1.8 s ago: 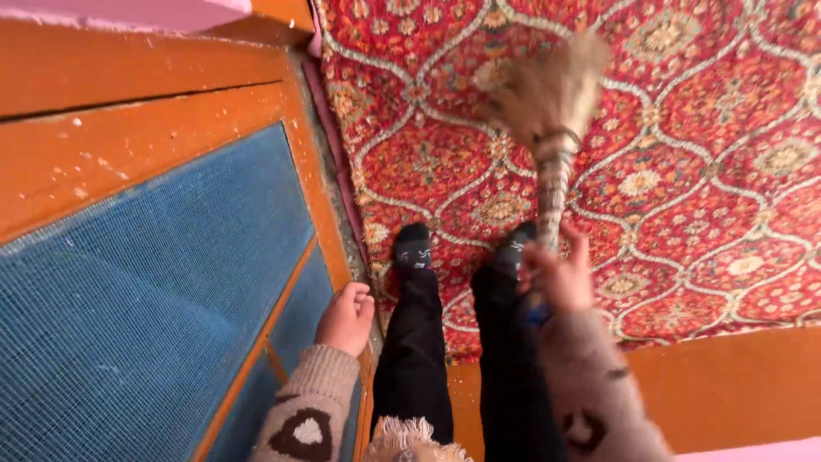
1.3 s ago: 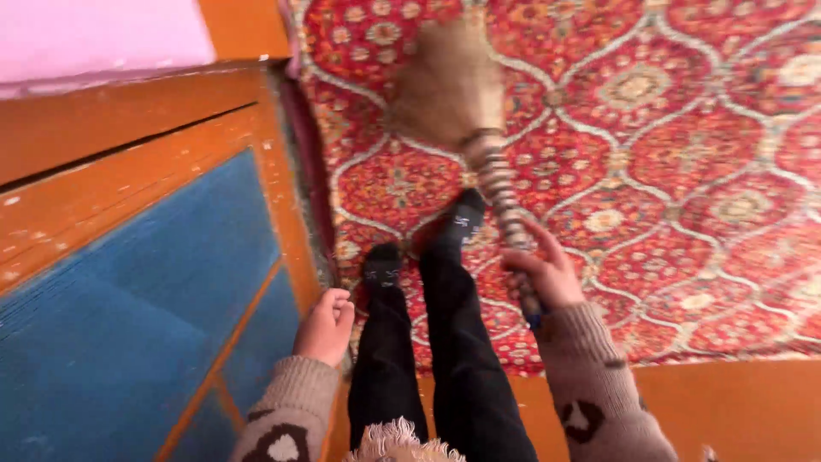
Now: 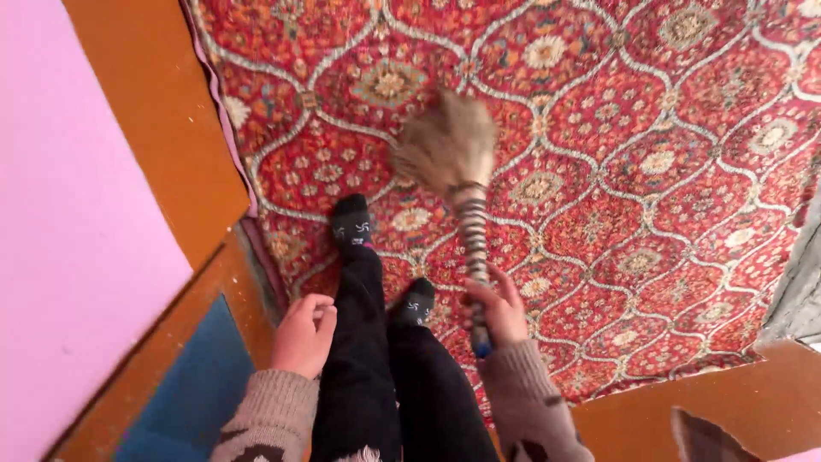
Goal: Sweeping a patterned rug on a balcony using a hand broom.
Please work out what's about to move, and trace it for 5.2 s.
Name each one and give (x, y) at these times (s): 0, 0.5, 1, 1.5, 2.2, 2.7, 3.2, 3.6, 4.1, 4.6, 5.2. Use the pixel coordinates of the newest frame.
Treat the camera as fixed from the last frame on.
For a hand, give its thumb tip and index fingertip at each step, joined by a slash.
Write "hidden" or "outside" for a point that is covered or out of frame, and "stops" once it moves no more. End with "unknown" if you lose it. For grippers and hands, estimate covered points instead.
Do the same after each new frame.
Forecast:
straw hand broom with striped handle: (468, 205) (341, 122) (269, 86) (483, 97) outside outside outside outside outside outside outside
left hand: (332, 311)/(331, 306) (283, 277)/(293, 271) (282, 246)/(289, 238) (259, 227)/(255, 220) (281, 44)/(284, 57) outside/(324, 7) outside outside outside outside outside
right hand: (456, 291)/(477, 267) (369, 227)/(388, 197) (294, 213)/(321, 185) (437, 184)/(468, 179) (478, 67)/(512, 74) (620, 20)/(638, 34) outside outside outside outside outside

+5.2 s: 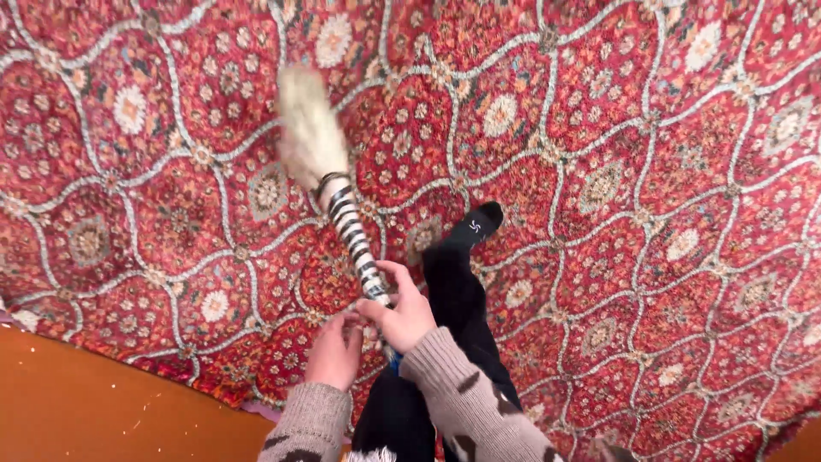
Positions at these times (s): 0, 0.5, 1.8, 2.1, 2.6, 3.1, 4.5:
straw hand broom with striped handle: (337, 199) (622, 179) (784, 61) outside (753, 162) (636, 228) (669, 361)
left hand: (358, 327)/(359, 318) (413, 262)/(410, 258) (430, 117)/(420, 100) (457, 28)/(448, 28) outside/(515, 1) (633, 34)/(608, 34) (673, 284)/(658, 278)
right hand: (365, 305)/(381, 267) (556, 272)/(586, 264) (715, 109)/(722, 123) (569, 3)/(572, 13) (703, 219)/(702, 228) (622, 207)/(624, 222) (653, 333)/(646, 342)

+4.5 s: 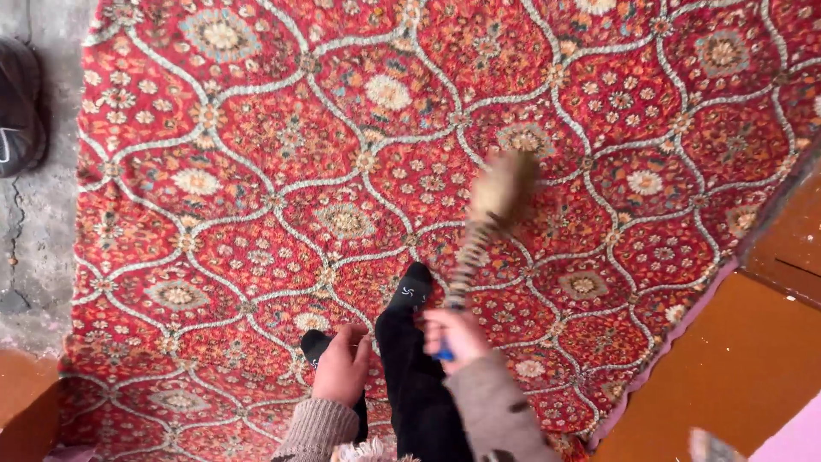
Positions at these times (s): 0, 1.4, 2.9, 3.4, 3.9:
straw hand broom with striped handle: (481, 234) (560, 115) (607, 7) outside outside
left hand: (366, 339)/(367, 337) (431, 204)/(425, 205) (581, 184)/(569, 189) (610, 164)/(599, 168) (608, 110)/(594, 116)
right hand: (430, 313)/(444, 310) (503, 213)/(513, 212) (670, 154)/(655, 152) (777, 100)/(772, 103) outside

